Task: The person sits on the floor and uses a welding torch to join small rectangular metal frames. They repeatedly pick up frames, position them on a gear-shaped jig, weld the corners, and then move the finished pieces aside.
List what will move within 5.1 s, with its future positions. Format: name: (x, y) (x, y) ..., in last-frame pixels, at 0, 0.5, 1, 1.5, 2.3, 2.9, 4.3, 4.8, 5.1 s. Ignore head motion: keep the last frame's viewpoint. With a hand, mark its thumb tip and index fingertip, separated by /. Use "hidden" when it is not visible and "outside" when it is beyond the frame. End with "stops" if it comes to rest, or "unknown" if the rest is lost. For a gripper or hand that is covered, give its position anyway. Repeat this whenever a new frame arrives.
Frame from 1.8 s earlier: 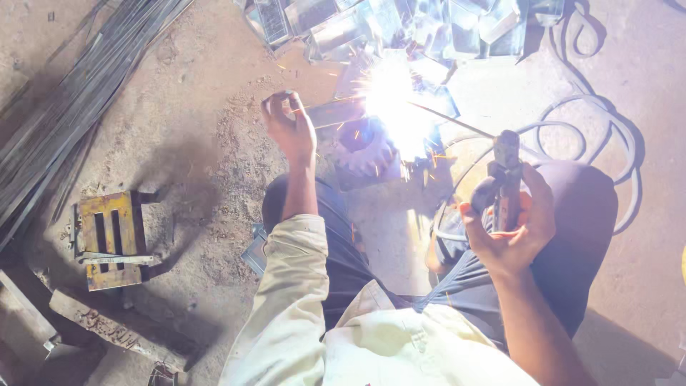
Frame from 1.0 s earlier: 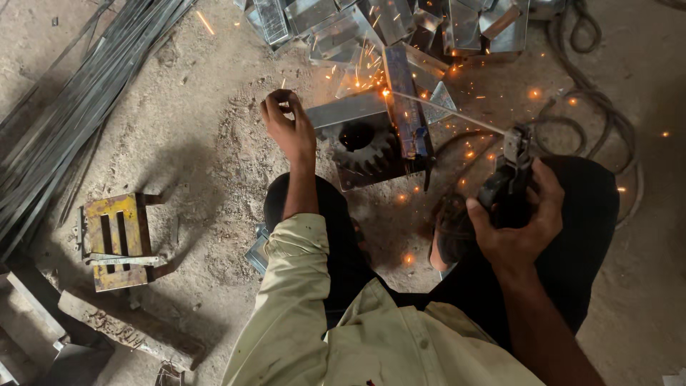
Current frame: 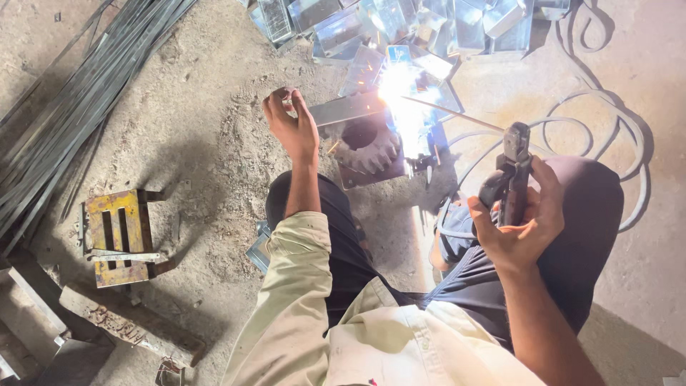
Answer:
welding electrode holder with rod: (511, 175) (524, 180) (526, 183) (522, 181) (479, 194) (482, 197) (496, 190) (499, 190) (493, 191)
rectangular metal frame: (346, 108) (346, 108) (341, 101) (333, 91) (345, 98) (344, 98) (346, 104) (337, 100) (343, 112)
left hand: (295, 94)/(291, 93) (313, 95)/(303, 86) (343, 117)/(343, 92) (325, 94)/(324, 96) (337, 97)/(338, 102) (276, 106)/(279, 110) (334, 95)/(336, 95) (342, 106)/(348, 87) (352, 97)/(357, 92)
right hand: (474, 196)/(531, 160) (482, 199)/(548, 172) (485, 200)/(549, 174) (479, 200)/(545, 173) (446, 212)/(495, 179) (449, 217)/(500, 183) (459, 209)/(521, 177) (460, 207)/(524, 176) (456, 208)/(516, 176)

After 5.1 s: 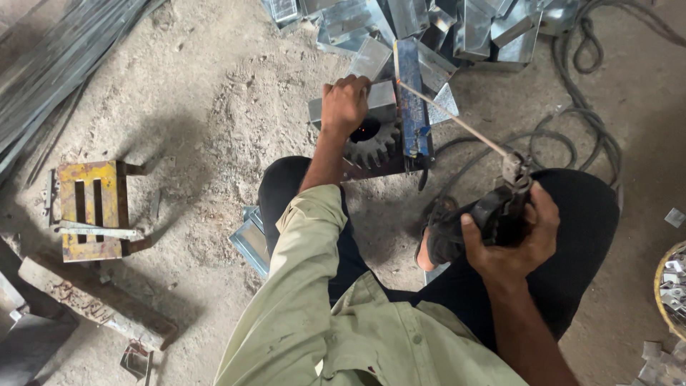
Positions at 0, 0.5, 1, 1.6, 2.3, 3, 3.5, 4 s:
welding electrode holder with rod: (508, 200) (497, 196) (496, 189) (499, 187) (512, 188) (503, 193) (491, 192) (497, 191)
rectangular metal frame: (353, 104) (361, 106) (361, 106) (361, 106) (361, 106) (349, 89) (353, 88) (355, 87)
left hand: (363, 90)/(368, 85) (330, 80)/(334, 72) (318, 80)/(322, 70) (322, 78)/(321, 69) (359, 90)/(335, 64) (344, 85)/(339, 81) (338, 86)/(341, 93) (315, 92)/(328, 97)
right hand: (468, 214)/(535, 187) (458, 210)/(520, 180) (458, 205)/(520, 176) (461, 203)/(519, 171) (471, 203)/(540, 176) (461, 208)/(526, 178) (454, 207)/(514, 178) (457, 207)/(514, 178)

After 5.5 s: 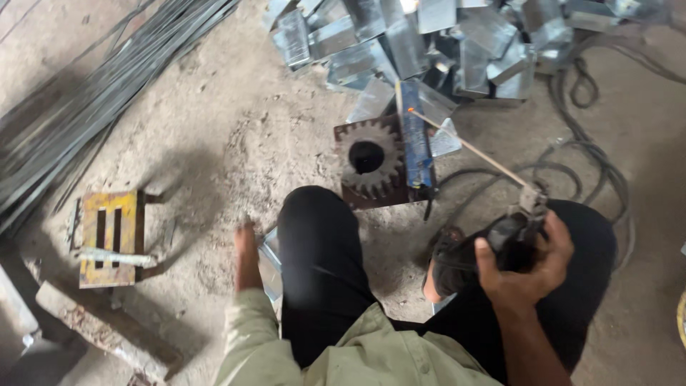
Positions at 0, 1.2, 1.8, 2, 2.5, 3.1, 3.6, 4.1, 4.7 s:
welding electrode holder with rod: (522, 228) (502, 203) (506, 183) (502, 190) (493, 189) (491, 185) (493, 181) (516, 181) (505, 182)
rectangular metal frame: hidden (286, 231) (369, 117) (370, 114) (370, 111) (367, 113) (367, 113) (367, 113) (354, 97)
left hand: (253, 214)/(257, 210) (298, 240)/(288, 227) (368, 95)/(361, 105) (370, 97)/(362, 110) (360, 91)/(356, 91) (310, 77)/(322, 80) (315, 75)/(322, 77) (330, 80)/(324, 73) (353, 98)/(344, 98)
right hand: (481, 237)/(548, 214) (468, 217)/(528, 197) (468, 186)/(511, 166) (466, 191)/(510, 167) (463, 195)/(500, 176) (461, 193)/(499, 176) (460, 194)/(495, 175) (476, 186)/(516, 172) (468, 189)/(510, 167)

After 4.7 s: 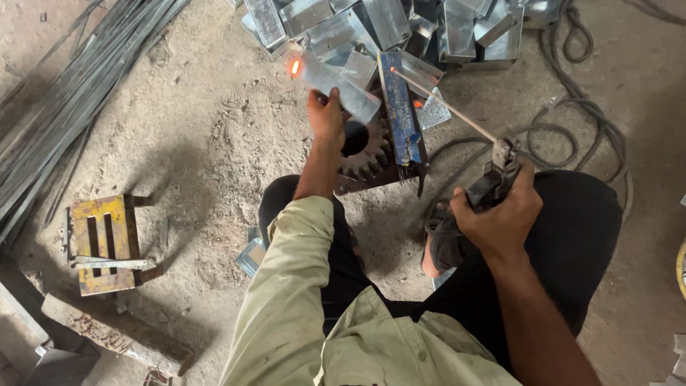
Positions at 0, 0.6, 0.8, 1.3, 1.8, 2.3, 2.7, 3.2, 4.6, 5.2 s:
welding electrode holder with rod: (496, 177) (469, 184) (470, 185) (469, 182) (487, 178) (491, 179) (483, 180) (471, 181) (487, 180) (500, 182)
rectangular metal frame: (337, 87) (339, 97) (342, 96) (341, 96) (341, 96) (346, 115) (338, 117) (352, 115) stops
left hand: (336, 87)/(326, 87) (337, 94)/(336, 99) (340, 94)/(338, 100) (343, 93)/(337, 96) (339, 95)/(336, 98) (354, 131)/(358, 126) (345, 102)/(353, 94) (329, 89)/(333, 75) (356, 125)/(345, 103) (353, 126)/(351, 101)
right hand: (458, 185)/(501, 161) (441, 196)/(476, 169) (442, 196)/(476, 170) (442, 192)/(473, 172) (452, 187)/(493, 164) (456, 188)/(496, 162) (449, 191)/(488, 163) (442, 194)/(476, 169) (452, 189)/(492, 166) (463, 190)/(504, 167)

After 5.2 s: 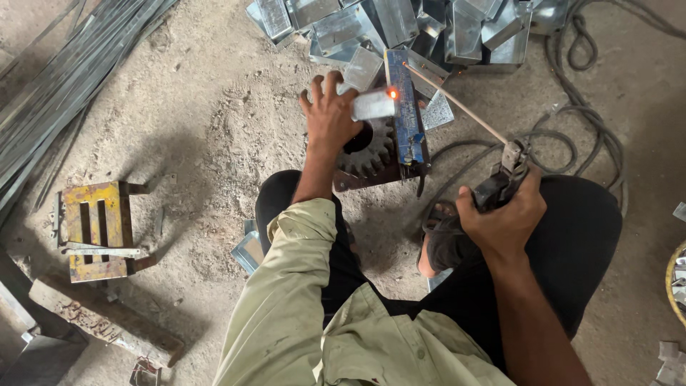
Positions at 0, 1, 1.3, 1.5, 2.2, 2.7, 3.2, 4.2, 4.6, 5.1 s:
welding electrode holder with rod: (504, 179) (482, 190) (478, 188) (479, 183) (479, 186) (478, 182) (507, 178) (595, 202) (511, 176) (482, 181)
rectangular metal frame: (360, 106) (347, 100) (347, 99) (347, 99) (350, 97) (350, 97) (350, 97) hidden hidden hidden
rectangular metal frame: (248, 254) (248, 254) (248, 254) (248, 254) (248, 254) (248, 254) (248, 254) (248, 254) (248, 254) (248, 274)
left hand: (355, 118)/(355, 92) (342, 94)/(330, 93) (343, 92)/(332, 92) (342, 93)/(334, 98) (314, 108)/(320, 111) (316, 112)/(319, 114) (320, 110)/(325, 114) (232, 186)/(233, 182) (269, 275)/(257, 275) (278, 260)/(270, 258)
right hand: (465, 185)/(509, 164) (448, 202)/(486, 178) (445, 198)/(481, 171) (446, 196)/(484, 164) (447, 197)/(483, 174) (449, 198)/(481, 179) (467, 188)/(508, 175) (558, 193)/(597, 182) (490, 177)/(514, 164) (505, 160)/(470, 150)

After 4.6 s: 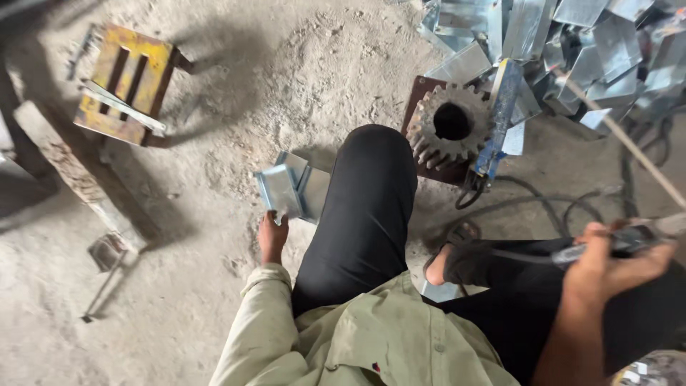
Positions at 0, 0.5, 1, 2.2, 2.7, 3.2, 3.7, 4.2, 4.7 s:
welding electrode holder with rod: (627, 239) (607, 231) (660, 221) (626, 212) (626, 209) (622, 207) (637, 213) (637, 220) (623, 207)
rectangular metal frame: (279, 192) (272, 203) (434, 53) (509, 85) (509, 85) (509, 85) (509, 85) (481, 65) (477, 69)
left hand: (288, 214)/(275, 209) (299, 204)/(291, 198) (403, 65)/(398, 59) (453, 5)/outside (448, 9)/(439, 0) (446, 14)/(437, 3) (489, 57)/(482, 27) (470, 59)/(461, 59) (462, 65)/(457, 69)
right hand: (603, 229)/(637, 228) (658, 222)/(606, 195) (626, 232)/(675, 216) (570, 221)/(660, 196) (568, 217)/(664, 198) (566, 216)/(656, 192) (577, 216)/(676, 205) (577, 218)/(674, 203) (565, 214)/(658, 191)

